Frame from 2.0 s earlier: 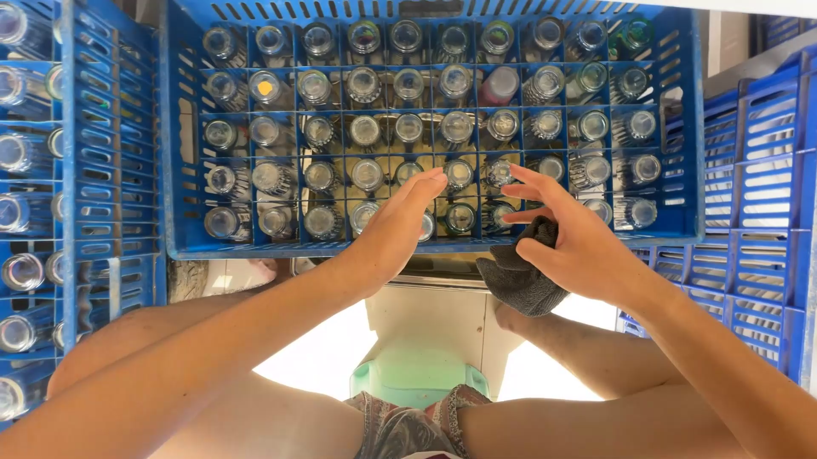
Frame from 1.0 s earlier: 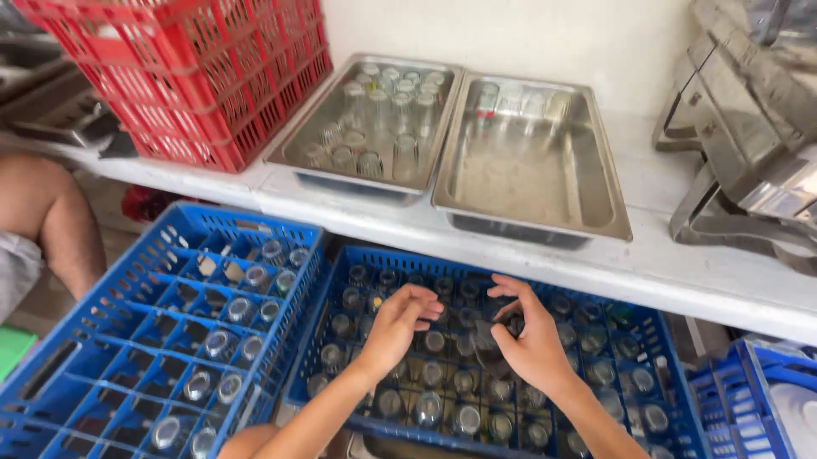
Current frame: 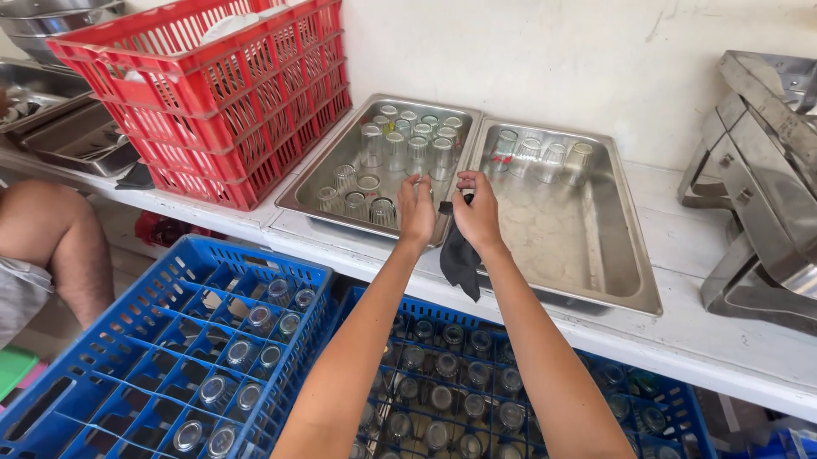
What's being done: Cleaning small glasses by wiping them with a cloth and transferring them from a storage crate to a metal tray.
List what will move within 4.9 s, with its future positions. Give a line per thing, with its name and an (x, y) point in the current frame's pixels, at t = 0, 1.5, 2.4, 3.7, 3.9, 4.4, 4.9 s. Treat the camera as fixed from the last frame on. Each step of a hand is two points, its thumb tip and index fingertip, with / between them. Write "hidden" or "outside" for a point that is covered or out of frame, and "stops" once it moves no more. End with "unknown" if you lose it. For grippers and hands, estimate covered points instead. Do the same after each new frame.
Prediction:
dark gray cloth: (460, 258) (484, 239) (585, 384) (526, 354) (511, 355) (498, 369) (499, 375)
small clear ribbed glass: hidden (423, 190) (521, 387) (486, 370) stops
left hand: (425, 176)/(418, 177) (411, 169)/(435, 184) (548, 416)/(538, 362) (502, 390)/(502, 356) (511, 379)/(502, 340) (491, 379)/(497, 337) (483, 382)/(498, 343)
right hand: (459, 194)/(460, 175) (420, 209)/(421, 185) (618, 385)/(638, 396) (545, 360)/(553, 343) (522, 366)/(518, 345) (478, 405)/(499, 399) (493, 407)/(484, 366)

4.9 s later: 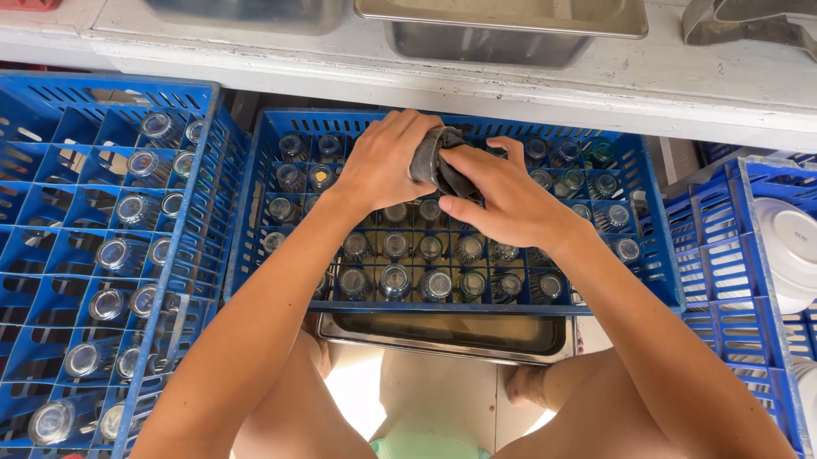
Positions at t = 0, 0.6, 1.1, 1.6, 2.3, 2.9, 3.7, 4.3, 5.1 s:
dark gray cloth: (446, 162) (450, 166) (449, 166) (454, 157) (461, 145) (477, 134) (437, 192) (453, 171) (450, 188)
small clear ribbed glass: (426, 159) (437, 164) (441, 166) (459, 159) (442, 166) (463, 212) (445, 171) (438, 205) (437, 183)
left hand: (430, 182)/(441, 127) (437, 182)/(450, 137) (441, 168)/(456, 133) (457, 175)/(463, 137) (474, 196)/(472, 153) (444, 134)/(489, 139) (429, 121)/(458, 170) (443, 133)/(474, 162) (429, 138)/(479, 168)
right hand: (441, 198)/(427, 157) (432, 210)/(420, 160) (472, 156)/(414, 133) (429, 195)/(407, 163) (448, 180)/(452, 172) (455, 155)/(479, 177) (423, 228)/(443, 223) (437, 204)/(457, 205) (432, 225)/(447, 217)

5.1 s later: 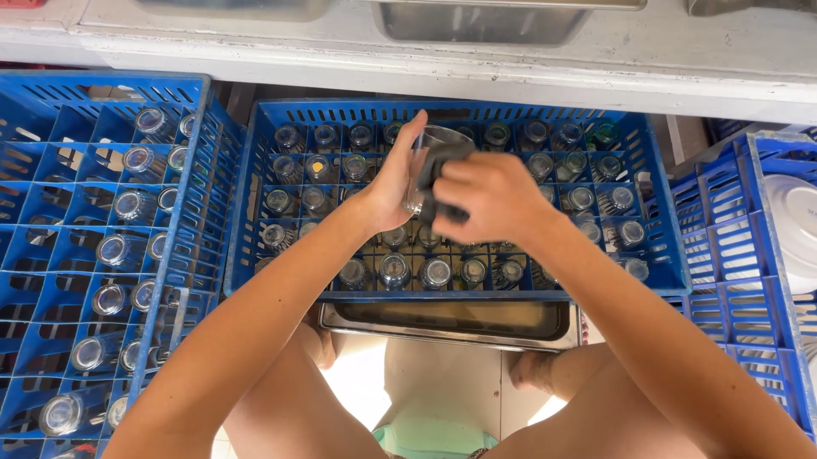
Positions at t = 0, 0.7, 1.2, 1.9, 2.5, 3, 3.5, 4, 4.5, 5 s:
dark gray cloth: (443, 172) (451, 162) (434, 178) (438, 166) (426, 133) (442, 113) (413, 158) (439, 116) (419, 145) (438, 127)
small clear ribbed glass: (430, 168) (428, 162) (434, 175) (427, 191) (415, 176) (427, 167) (430, 158) (429, 162) (415, 178) (428, 177)
left hand: (419, 121)/(474, 152) (448, 137)/(456, 149) (429, 119)/(439, 167) (451, 117)/(477, 158) (399, 89)/(458, 126) (399, 109)/(444, 147) (411, 107)/(444, 160) (417, 111)/(452, 130) (425, 108)/(463, 132) (420, 100)/(467, 133)
right hand: (425, 211)/(441, 202) (437, 188)/(457, 193) (417, 225)/(433, 212) (419, 210)/(429, 192) (434, 195)/(414, 163) (450, 161)/(430, 127) (426, 216)/(398, 190) (449, 165)/(433, 135) (428, 196)/(411, 177) (443, 172)/(431, 145)

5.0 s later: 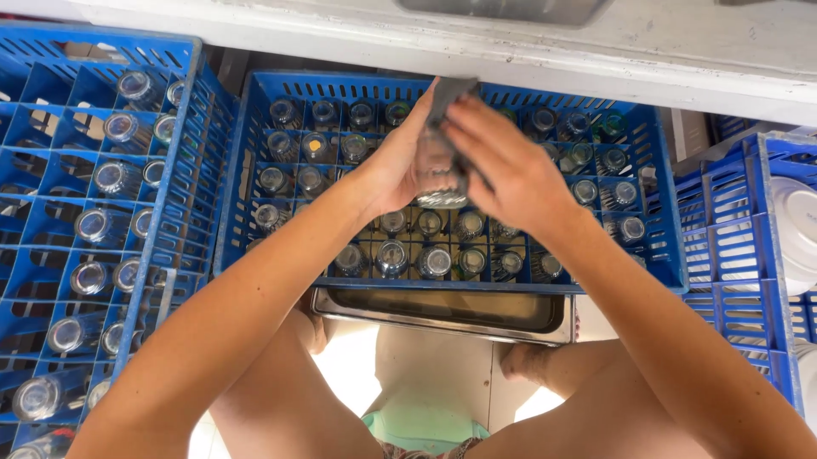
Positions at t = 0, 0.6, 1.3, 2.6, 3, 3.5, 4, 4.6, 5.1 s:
dark gray cloth: (454, 112) (453, 105) (436, 122) (425, 153) (439, 126) (418, 146) (441, 130) (427, 157) (427, 151)
small clear ribbed glass: (440, 166) (449, 165) (431, 172) (418, 199) (421, 195) (415, 204) (416, 202) (414, 215) (414, 208)
left hand: (439, 82)/(482, 121) (431, 98)/(460, 128) (414, 105)/(463, 127) (401, 127)/(449, 152) (408, 134)/(447, 163) (407, 133)/(438, 164) (408, 144)/(428, 175) (404, 151)/(435, 182) (405, 145)/(436, 177)
right hand: (457, 162)/(446, 132) (472, 148)/(453, 117) (450, 175)/(428, 142) (434, 214)/(411, 185) (448, 188)/(427, 159) (435, 211)/(409, 180) (449, 188)/(430, 150) (432, 218)/(404, 184) (437, 207)/(419, 160)

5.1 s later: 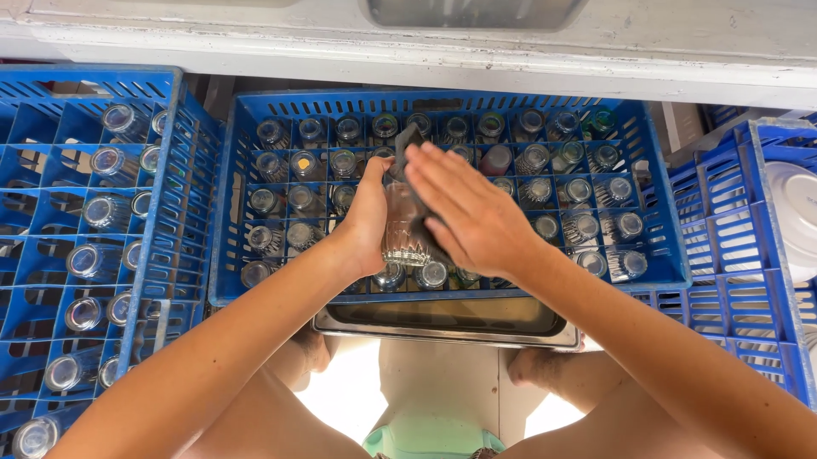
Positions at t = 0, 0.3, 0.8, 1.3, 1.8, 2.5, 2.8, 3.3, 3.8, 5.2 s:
dark gray cloth: (411, 166) (427, 148) (411, 170) (415, 163) (438, 152) (432, 205) (424, 184) (420, 159) (419, 169) (474, 219)
small clear ribbed glass: (405, 222) (409, 208) (402, 218) (406, 219) (409, 209) (407, 208) (406, 205) (399, 209) (399, 213) (424, 213)
left hand: (390, 159)/(425, 189) (399, 148)/(433, 179) (397, 149)/(432, 178) (396, 152)/(428, 171) (395, 158)/(430, 183) (398, 151)/(422, 176) (394, 149)/(424, 174) (389, 141)/(416, 168) (389, 145)/(421, 166) (456, 163)/(467, 198)
right hand: (425, 221)/(403, 176) (434, 202)/(410, 158) (413, 244)/(383, 203) (421, 238)/(390, 198) (444, 204)/(409, 169) (436, 210)/(416, 167) (420, 218)/(402, 171) (419, 228)/(391, 185) (410, 246)/(383, 205) (465, 177)/(453, 196)

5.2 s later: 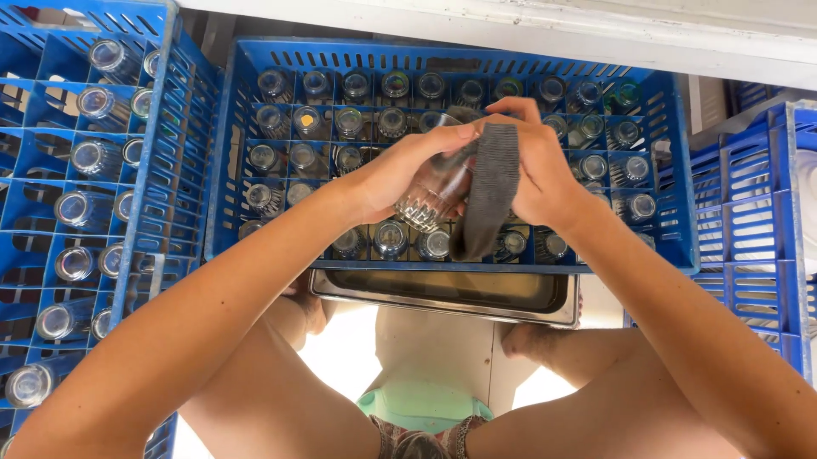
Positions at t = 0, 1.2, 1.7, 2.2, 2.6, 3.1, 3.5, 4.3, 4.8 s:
dark gray cloth: (489, 189) (505, 176) (506, 203) (522, 213) (513, 270) (594, 245) (577, 241) (564, 245) (546, 275)
small clear ribbed glass: (437, 179) (437, 114) (461, 115) (497, 151) (491, 204) (494, 237) (488, 248) (479, 244) (476, 239)
left hand: (477, 123)/(482, 165) (453, 119)/(439, 75) (473, 136)/(450, 78) (484, 205)/(472, 128) (461, 160)/(468, 155) (505, 191)/(497, 206) (507, 197)/(489, 215) (493, 173)/(470, 192) (468, 139)/(462, 166)
right hand: (484, 142)/(467, 163) (499, 138)/(479, 121) (511, 110)/(459, 125) (491, 150)/(501, 150) (474, 226)/(513, 182) (486, 260)/(494, 223) (487, 266)/(482, 228) (473, 260)/(487, 228) (460, 254)/(480, 217)

